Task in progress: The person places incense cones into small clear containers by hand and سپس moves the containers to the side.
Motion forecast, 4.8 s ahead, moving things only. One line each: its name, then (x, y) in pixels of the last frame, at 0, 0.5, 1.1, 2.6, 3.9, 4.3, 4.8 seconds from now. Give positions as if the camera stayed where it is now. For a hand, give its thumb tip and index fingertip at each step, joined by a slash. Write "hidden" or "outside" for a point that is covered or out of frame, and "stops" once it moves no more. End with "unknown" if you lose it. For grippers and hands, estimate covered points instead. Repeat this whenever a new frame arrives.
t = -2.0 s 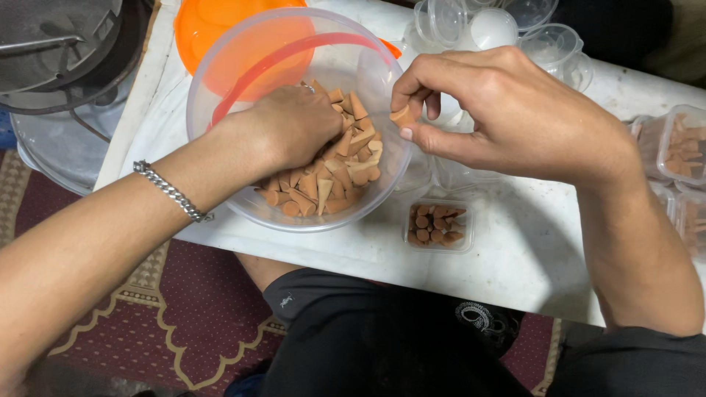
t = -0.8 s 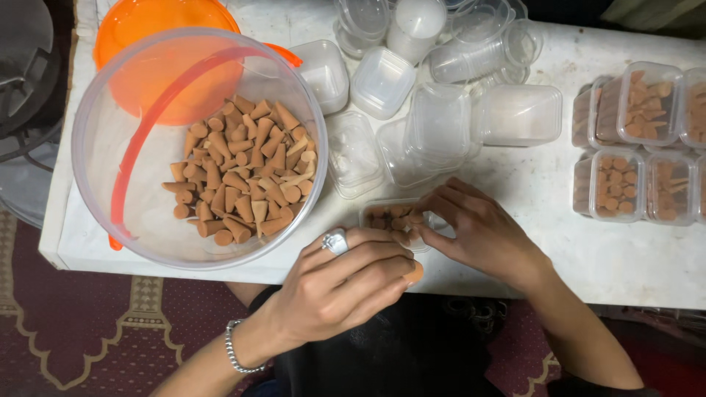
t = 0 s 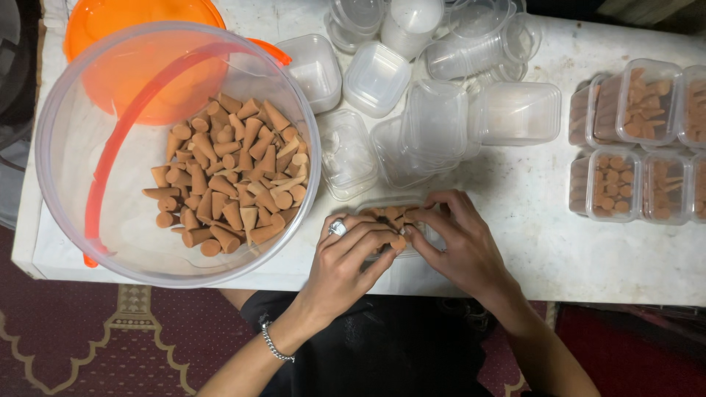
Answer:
left hand: (399, 243)/(401, 239) (408, 240)/(402, 241) (412, 264)/(401, 238) (401, 261)/(404, 241) (405, 261)/(406, 242) (401, 265)/(401, 252) (334, 322)/(330, 317)
right hand: (410, 222)/(411, 221) (415, 243)/(411, 228) (428, 233)/(426, 222) (411, 232)/(409, 228) (419, 245)/(420, 249) (420, 246)/(418, 247) (401, 231)/(400, 226)

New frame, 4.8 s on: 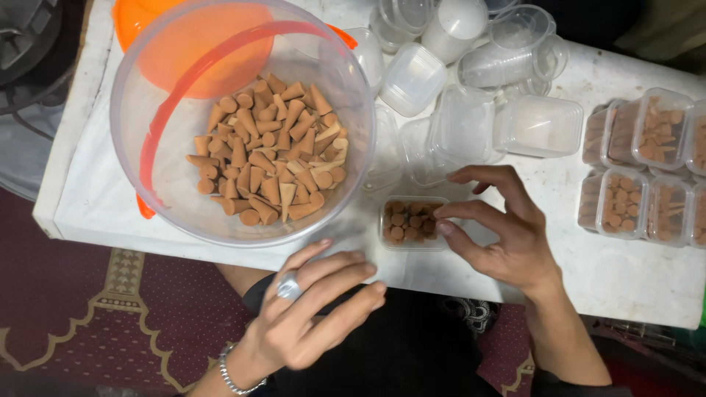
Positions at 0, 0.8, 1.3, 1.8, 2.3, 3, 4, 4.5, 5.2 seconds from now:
brown incense cone: hidden hidden hidden hidden hidden (289, 106) (321, 129) (299, 145) (298, 148)
left hand: (381, 294)/(378, 288) (185, 144)/(190, 160) (216, 128)/(230, 127) (222, 131)/(242, 130) (223, 129)/(242, 131) (214, 138)/(214, 153) (231, 135)/(234, 142) (239, 130)/(245, 142) (241, 131)/(239, 134)
right hand: (440, 219)/(440, 214) (300, 111)/(308, 115) (288, 110)/(294, 111) (286, 113)/(284, 106) (285, 112)/(280, 107) (287, 111)/(282, 107) (327, 139)/(312, 123) (305, 156)/(286, 141) (307, 158)/(285, 145)

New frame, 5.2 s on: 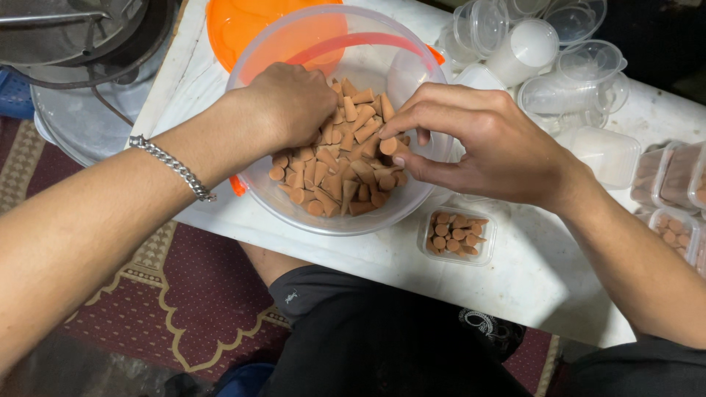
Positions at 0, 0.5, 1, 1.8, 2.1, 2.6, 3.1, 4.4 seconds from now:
brown incense cone: (389, 146) (400, 139) (513, 193) (481, 249) (478, 249) (477, 249) (482, 253) hidden
left hand: (308, 126)/(305, 128) (307, 118)/(301, 139) (333, 112)/(327, 111) (516, 288)/(505, 276) (511, 286)/(496, 276) (476, 257)/(478, 245) (497, 240)/(477, 237) (478, 241)/(479, 223)
right hand: (394, 155)/(379, 141) (400, 150)/(397, 130) (500, 200)/(523, 185) (482, 259)/(485, 253) (483, 260)/(480, 254) (484, 256)/(476, 256) (490, 256)/(491, 232) (497, 231)/(499, 228)

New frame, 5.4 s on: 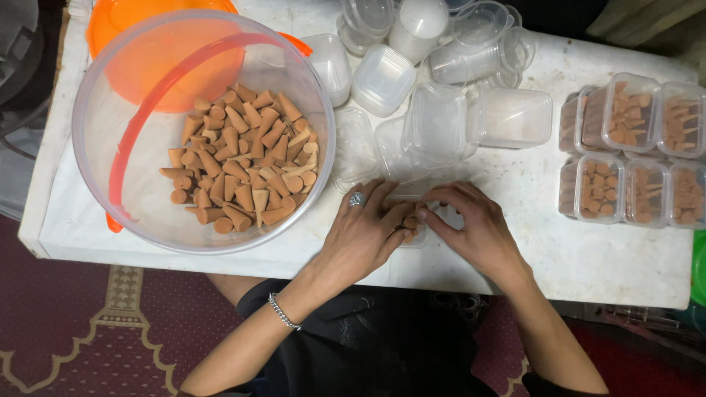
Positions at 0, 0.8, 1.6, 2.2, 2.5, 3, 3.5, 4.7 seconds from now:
left hand: (409, 232)/(409, 207) (407, 224)/(404, 208) (405, 227)/(407, 204) (405, 224)/(409, 203) (404, 212)/(408, 207) (394, 209)/(412, 200) (397, 210)/(411, 202) (399, 217)/(410, 203)
right hand: (423, 209)/(421, 199) (417, 218)/(420, 211) (418, 208)/(415, 199) (421, 208)/(425, 203) (423, 213)/(418, 204) (435, 214)/(421, 206) (425, 216)/(421, 208) (431, 215)/(434, 194)

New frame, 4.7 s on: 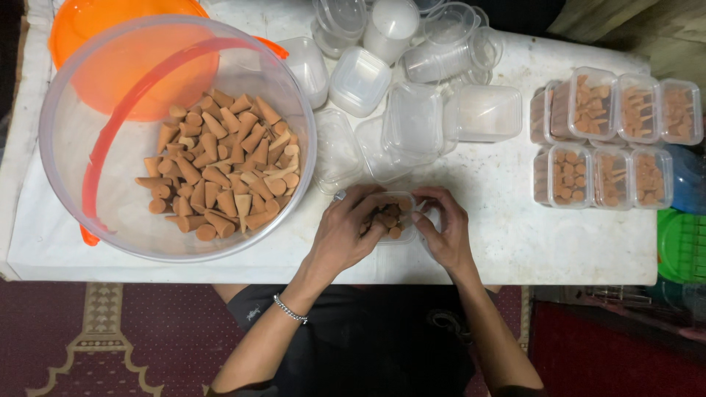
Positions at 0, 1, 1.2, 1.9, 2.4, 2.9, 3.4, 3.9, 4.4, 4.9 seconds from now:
brown incense cone: hidden hidden hidden hidden hidden hidden hidden hidden (197, 108) (320, 133)
left hand: (384, 215)/(393, 200) (385, 219)/(397, 205) (384, 220)/(396, 207) (361, 257)/(362, 252) (141, 161)/(145, 147) (182, 133)/(186, 143) (180, 142)/(190, 141) (186, 164)/(189, 145) (209, 129)/(216, 130) (204, 126)/(200, 140)
right hand: (414, 211)/(416, 190) (417, 233)/(415, 228) (410, 240)/(407, 236) (428, 213)/(420, 204) (220, 129)/(227, 126) (252, 138)/(247, 125) (243, 126)/(237, 122) (247, 118)/(243, 124) (206, 108)/(193, 105) (317, 150)/(309, 128)

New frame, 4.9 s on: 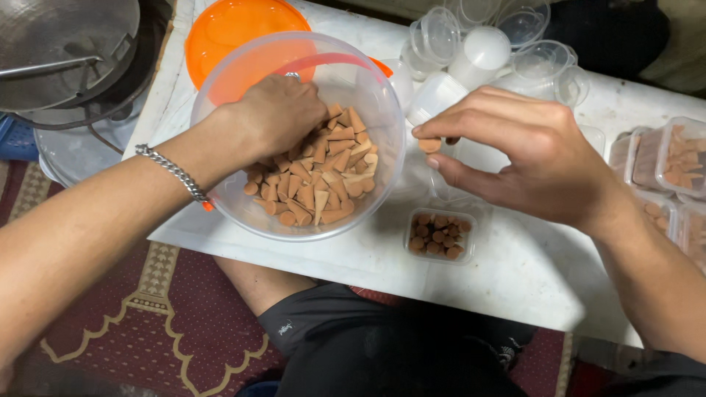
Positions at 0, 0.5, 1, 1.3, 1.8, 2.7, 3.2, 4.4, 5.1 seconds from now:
brown incense cone: (430, 144) (477, 227) (483, 240) (475, 240) (475, 242) (501, 243) (488, 255) (473, 253) (468, 240)
brown incense cone: hidden hidden (453, 272) (451, 262) (440, 253) (436, 249) stops
left hand: (300, 125)/(294, 137) (275, 118)/(278, 123) (471, 281)/(471, 256) (461, 270)/(460, 258) (449, 259)/(446, 251) (406, 236)/(417, 232) (422, 256)/(421, 238) (465, 264)/(455, 250) (430, 231)/(436, 224)
right hand: (424, 159)/(421, 139) (478, 236)/(477, 224) (481, 247)/(483, 246) (473, 246)/(475, 245) (474, 248)/(472, 250) (496, 245)/(513, 232) (486, 256)/(498, 253) (473, 257)/(473, 255) (507, 253)/(474, 252)

